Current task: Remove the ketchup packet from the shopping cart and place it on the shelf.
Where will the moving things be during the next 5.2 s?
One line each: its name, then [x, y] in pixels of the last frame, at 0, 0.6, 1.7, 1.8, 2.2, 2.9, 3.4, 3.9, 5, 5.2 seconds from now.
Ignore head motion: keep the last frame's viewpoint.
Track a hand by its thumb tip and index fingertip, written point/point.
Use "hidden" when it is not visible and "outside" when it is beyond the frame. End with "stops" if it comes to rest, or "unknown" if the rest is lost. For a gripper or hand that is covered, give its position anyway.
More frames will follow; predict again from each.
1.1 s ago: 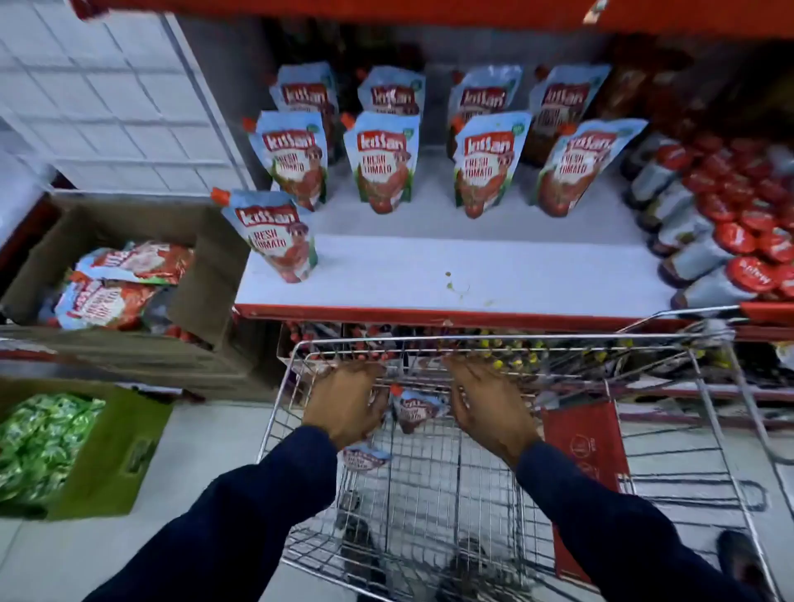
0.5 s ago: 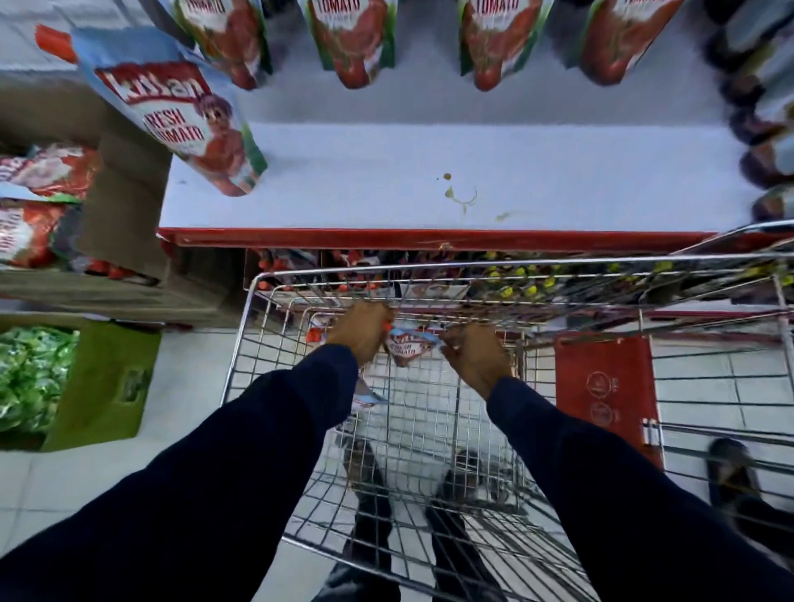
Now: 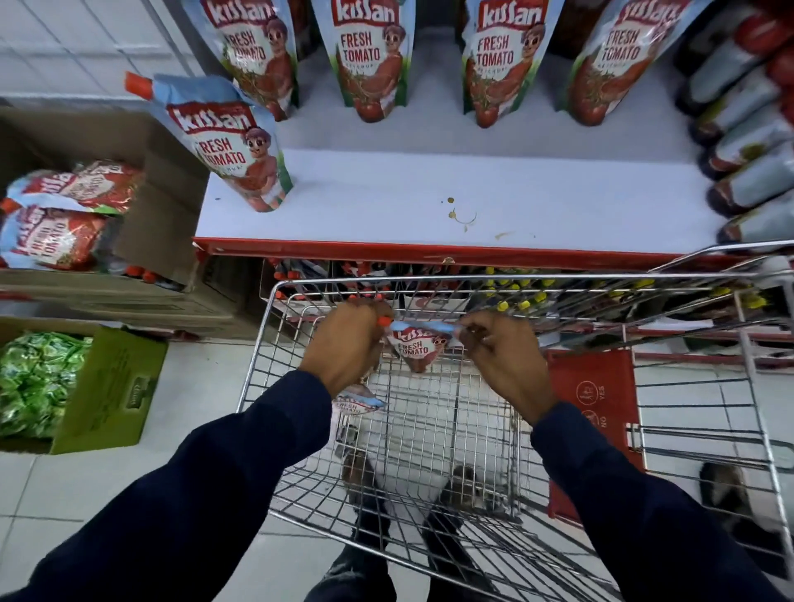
Kissan ketchup pouch: [418, 344] [364, 196] [353, 150] stops
Kissan ketchup pouch: [337, 358] [337, 358] [337, 358] [337, 358] [337, 358] [337, 358] [338, 354] [374, 330] [533, 148] [530, 149]
left hand: [379, 336]/[391, 320] [292, 148]/[305, 137] [302, 111]/[312, 86] [310, 116]/[319, 82] [329, 180]/[323, 107] [300, 381]/[325, 325] [298, 349]/[330, 338] [322, 313]/[356, 287] [461, 126]/[493, 97] [471, 123]/[490, 100]
right hand: [460, 328]/[454, 330] [428, 129]/[425, 137] [394, 95]/[398, 88] [389, 101]/[396, 86] [386, 198]/[421, 114] [380, 382]/[385, 337] [380, 349]/[374, 352] [437, 282]/[423, 292] [610, 94]/[589, 97] [611, 98]/[590, 96]

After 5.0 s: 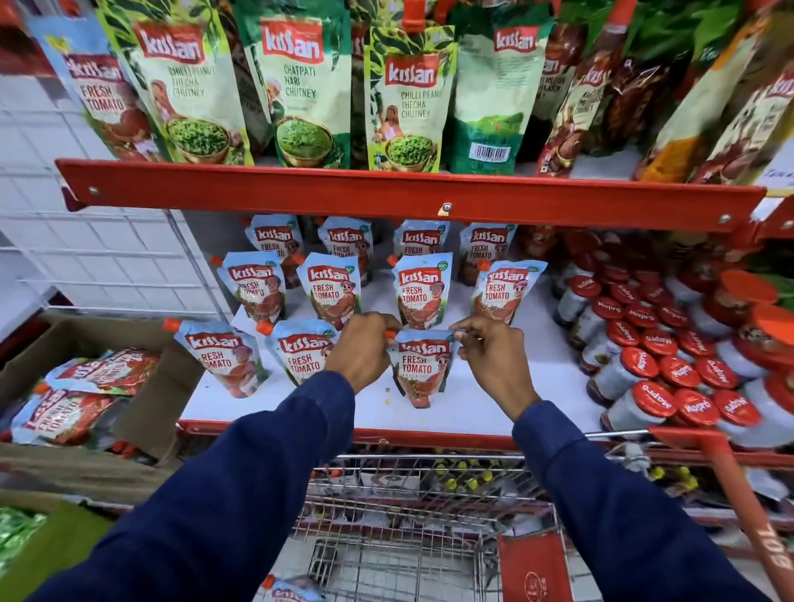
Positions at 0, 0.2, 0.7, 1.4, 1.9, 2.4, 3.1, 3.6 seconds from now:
Kissan ketchup pouch: [290, 591] [290, 591] [290, 591] [290, 591] outside [339, 555] [526, 404] [535, 365]
left hand: [376, 348]/[399, 329] [385, 345]/[398, 330] [393, 382]/[396, 327] [271, 575]/[286, 523] [260, 589]/[271, 591] [300, 542]/[319, 527] [482, 372]/[492, 366] [490, 340]/[503, 340]
right hand: [466, 333]/[454, 334] [466, 335]/[455, 333] [444, 369]/[455, 317] [318, 588]/[337, 523] outside [377, 541]/[374, 534] [572, 379]/[571, 369] [576, 343]/[573, 339]

